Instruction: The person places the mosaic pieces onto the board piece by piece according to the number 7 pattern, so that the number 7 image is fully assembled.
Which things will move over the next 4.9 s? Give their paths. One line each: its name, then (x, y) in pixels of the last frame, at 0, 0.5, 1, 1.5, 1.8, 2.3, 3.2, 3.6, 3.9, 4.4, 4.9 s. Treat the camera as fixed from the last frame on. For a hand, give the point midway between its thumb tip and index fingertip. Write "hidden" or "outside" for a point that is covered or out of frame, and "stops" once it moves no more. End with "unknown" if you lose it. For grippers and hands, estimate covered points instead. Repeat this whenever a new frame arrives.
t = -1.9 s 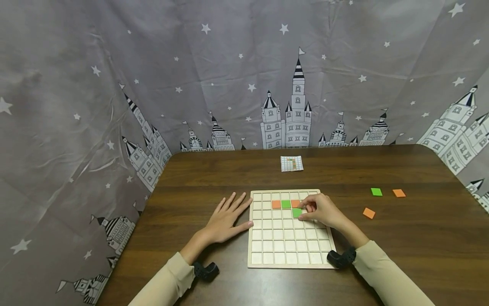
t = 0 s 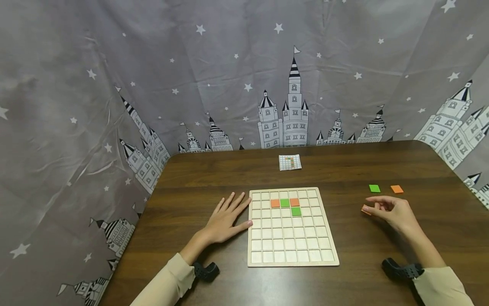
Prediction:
orange square mosaic tile: (365, 209) (367, 209) (367, 209) (367, 208) (364, 204) (358, 200) (321, 205) (306, 212) (301, 217) (299, 221) (298, 221)
right hand: (356, 204) (356, 208) (356, 209) (356, 208) (354, 204) (348, 200) (311, 207) (296, 214) (290, 218) (287, 223) (286, 222)

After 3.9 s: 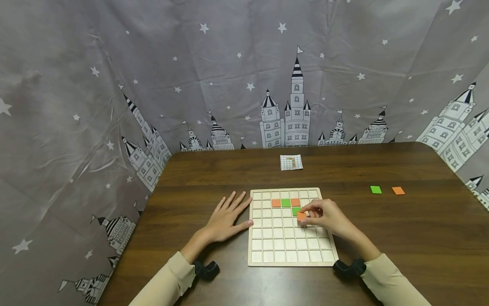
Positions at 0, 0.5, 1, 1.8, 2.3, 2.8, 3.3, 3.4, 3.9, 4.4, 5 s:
right hand: (291, 218) (288, 223) (287, 222) (295, 214) (319, 197) (348, 187) (363, 188) (364, 188) (365, 190) stops

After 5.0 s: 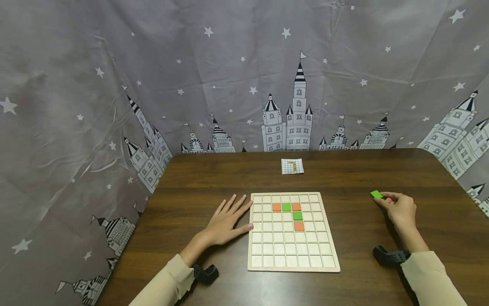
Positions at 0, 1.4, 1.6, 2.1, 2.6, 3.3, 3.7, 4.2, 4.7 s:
green square mosaic tile: (377, 195) (339, 200) (329, 205) (312, 219) (302, 232) (301, 236) stops
right hand: (369, 197) (331, 203) (322, 207) (304, 220) (294, 233) (292, 236) (293, 236) (297, 231) (328, 209)

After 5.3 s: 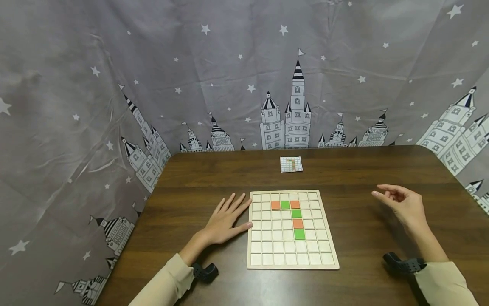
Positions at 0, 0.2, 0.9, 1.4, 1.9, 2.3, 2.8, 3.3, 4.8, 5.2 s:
orange square mosaic tile: (398, 194) (398, 194) (398, 194) (398, 194) (398, 194) (398, 193) (394, 191) (376, 192) (309, 228) (302, 238)
right hand: (364, 191) (374, 190) (388, 192) (389, 193) (390, 194) (389, 195) (385, 193) (368, 193) (301, 229) (294, 238)

